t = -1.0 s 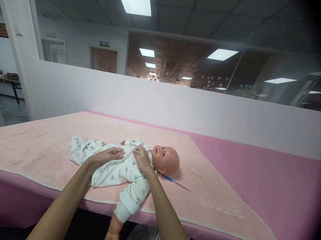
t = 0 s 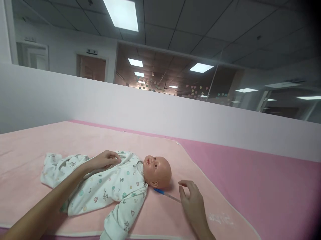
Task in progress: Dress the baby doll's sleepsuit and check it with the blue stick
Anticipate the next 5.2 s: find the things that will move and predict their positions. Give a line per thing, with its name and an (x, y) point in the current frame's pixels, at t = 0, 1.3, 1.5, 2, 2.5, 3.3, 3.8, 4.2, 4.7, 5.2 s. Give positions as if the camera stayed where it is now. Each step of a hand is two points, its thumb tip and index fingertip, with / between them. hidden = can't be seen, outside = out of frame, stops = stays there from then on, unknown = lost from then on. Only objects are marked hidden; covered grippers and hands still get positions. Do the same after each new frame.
white patterned doll sleepsuit: (100, 183) (109, 183) (110, 182) (108, 183) (108, 182) (101, 184) (103, 184) (103, 184) (101, 184) (100, 183)
left hand: (121, 161)/(122, 164) (125, 149)/(127, 149) (123, 152)/(125, 146) (121, 154)/(123, 153) (120, 158)/(121, 154) (120, 158)/(119, 158) stops
right hand: (181, 187)/(179, 185) (137, 156)/(133, 158) (137, 155)/(133, 157) (134, 157)/(131, 158) (148, 162)/(143, 161) (161, 157)/(156, 158) unknown

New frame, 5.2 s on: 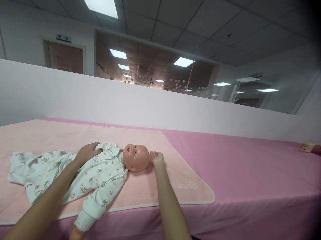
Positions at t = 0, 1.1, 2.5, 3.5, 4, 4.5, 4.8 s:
right hand: (154, 146)/(150, 147) (148, 142)/(142, 145) (144, 144)/(139, 146) (145, 146)/(140, 146) (145, 145)/(141, 146) (144, 145)/(140, 147) (145, 142)/(141, 142)

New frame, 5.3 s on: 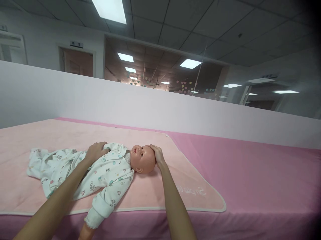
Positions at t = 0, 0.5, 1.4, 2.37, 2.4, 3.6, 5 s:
blue-capped thermometer stick: hidden hidden hidden hidden hidden (122, 155) (153, 182)
left hand: (108, 149)/(109, 146) (102, 142)/(107, 138) (113, 142)/(117, 141) (113, 144)/(117, 143) (113, 144)/(117, 143) (119, 155)/(123, 155) (119, 153)/(122, 151)
right hand: (150, 144)/(146, 146) (150, 144)/(148, 148) (121, 149)/(121, 149) (127, 148)/(126, 151) (127, 148)/(126, 151) (138, 155)/(137, 150) (121, 154)/(117, 151)

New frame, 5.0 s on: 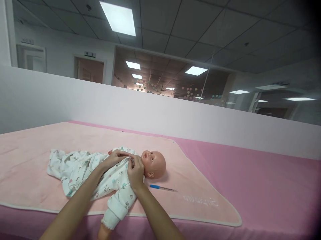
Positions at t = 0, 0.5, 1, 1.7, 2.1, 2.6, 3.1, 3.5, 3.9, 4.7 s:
right hand: (132, 159)/(128, 156) (131, 158)/(129, 157) (131, 159)/(128, 156) (133, 161)/(128, 155) (133, 161)/(129, 155) (133, 160)/(129, 156) (134, 161)/(129, 155) (132, 163)/(129, 154) (132, 161)/(129, 154) (122, 163)/(118, 160)

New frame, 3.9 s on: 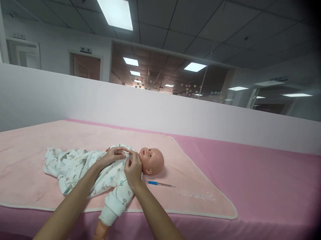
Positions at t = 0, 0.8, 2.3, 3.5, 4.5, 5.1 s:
white patterned doll sleepsuit: (105, 175) (106, 173) (102, 176) (102, 177) (100, 175) (98, 175)
left hand: (126, 156)/(130, 151) (125, 149)/(128, 150) (115, 163)/(119, 158) (116, 158)/(120, 154) (112, 150)/(115, 148) (106, 157)/(108, 156)
right hand: (130, 158)/(127, 151) (120, 161)/(116, 157) (120, 161)/(117, 160) (118, 163)/(116, 161) (106, 166)/(106, 163) (109, 161)/(108, 161)

